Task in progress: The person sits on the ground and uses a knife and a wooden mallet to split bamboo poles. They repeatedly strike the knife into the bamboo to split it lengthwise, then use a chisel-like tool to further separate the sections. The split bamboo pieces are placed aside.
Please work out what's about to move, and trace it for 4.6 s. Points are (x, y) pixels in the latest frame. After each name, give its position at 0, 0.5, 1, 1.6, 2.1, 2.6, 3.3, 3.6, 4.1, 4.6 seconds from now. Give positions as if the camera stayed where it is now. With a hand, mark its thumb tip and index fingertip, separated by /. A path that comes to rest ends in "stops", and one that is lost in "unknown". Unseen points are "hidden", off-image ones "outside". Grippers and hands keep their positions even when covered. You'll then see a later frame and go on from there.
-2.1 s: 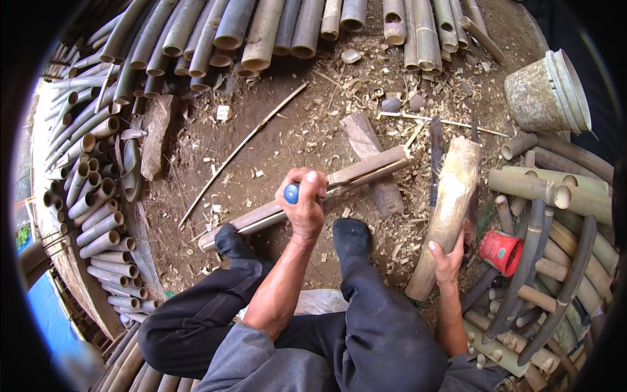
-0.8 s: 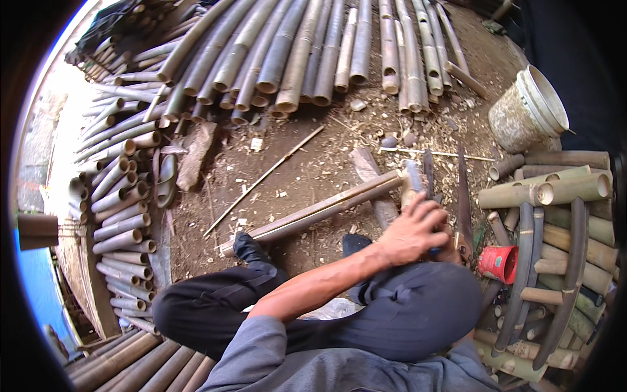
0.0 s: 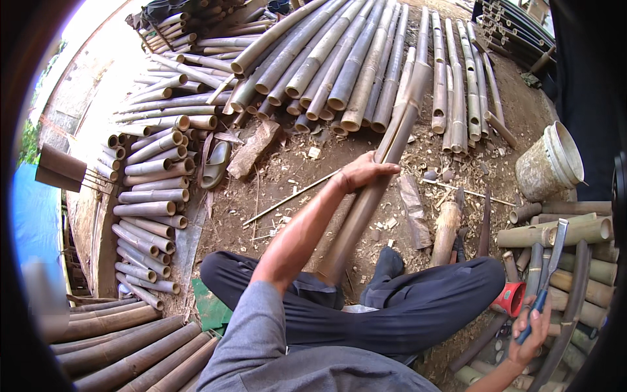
split bamboo pole: (380, 176) (358, 262) (365, 255) (363, 252) (360, 247) stops
blue-handled chisel: (545, 284) (436, 275) (402, 292) (402, 299) (396, 286) (364, 234) (355, 222) stops
left hand: (401, 168)/(391, 165) (362, 250)/(361, 255) (357, 259)/(379, 262) (359, 263)/(380, 267) (361, 264)/(378, 267) stops
right hand: (538, 309)/(547, 286) (441, 310)/(446, 284) (413, 318)/(413, 298) (414, 321)/(412, 303) (408, 305)/(406, 288) (373, 247)/(373, 237) (365, 236)/(364, 223) (364, 236)/(363, 225) (362, 235)/(361, 222) (361, 231)/(360, 220)

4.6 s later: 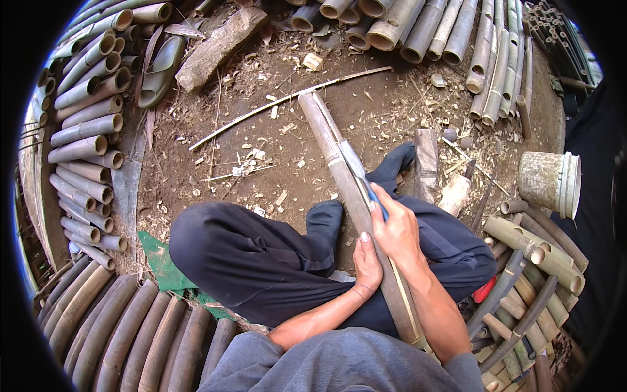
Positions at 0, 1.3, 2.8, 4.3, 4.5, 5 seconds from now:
blue-handled chisel: (365, 184) (407, 302) (380, 227) (352, 171) (347, 161) (340, 110)
right hand: (377, 205)/(376, 186) (419, 328)/(421, 309) (393, 254)/(393, 233) (363, 197)/(363, 175) (358, 182)/(357, 161) (353, 132)/(352, 114)

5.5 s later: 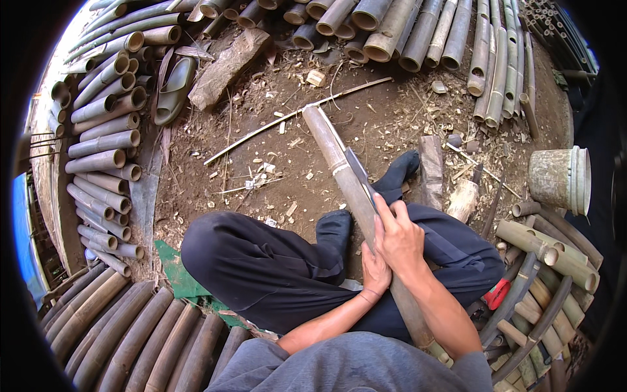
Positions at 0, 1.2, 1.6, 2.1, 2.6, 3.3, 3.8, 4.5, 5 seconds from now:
split bamboo pole: (367, 221) (364, 222) (363, 220) (362, 221) (391, 195) (396, 213) (370, 221) (364, 219) (362, 217)
blue-handled chisel: (369, 189) (361, 196) (351, 180) (327, 147) (410, 101) (423, 189) (429, 281) (399, 266) (387, 239)
left hand: (381, 240)/(378, 238) (353, 241)/(380, 232) (354, 243)/(380, 239) (355, 240)/(375, 236) (429, 244)/(398, 216) (353, 173)/(390, 180) (343, 202)/(377, 210) (343, 210)/(375, 217) (344, 212)/(375, 218)
right hand: (377, 220)/(378, 197) (377, 222)/(376, 202) (361, 201)/(360, 181) (333, 160)/(334, 151) (372, 135)/(407, 128) (432, 243)/(427, 214) (425, 316)/(438, 288) (408, 295)/(410, 273) (398, 264)/(398, 242)

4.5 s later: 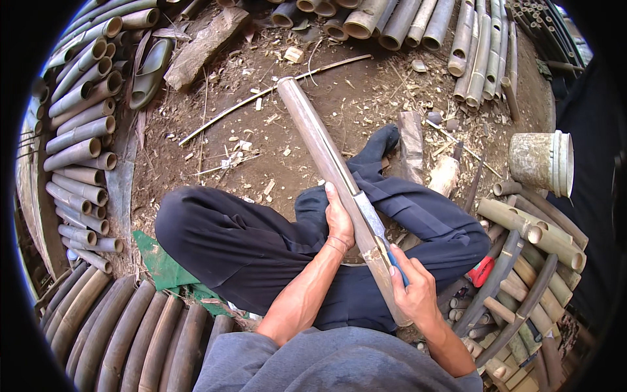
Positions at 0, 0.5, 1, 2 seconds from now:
blue-handled chisel: (383, 240) (370, 212) (356, 185) (353, 175)
right hand: (395, 270)/(395, 247) (382, 238)/(381, 215) (371, 215)/(369, 192) (368, 206)/(364, 182)

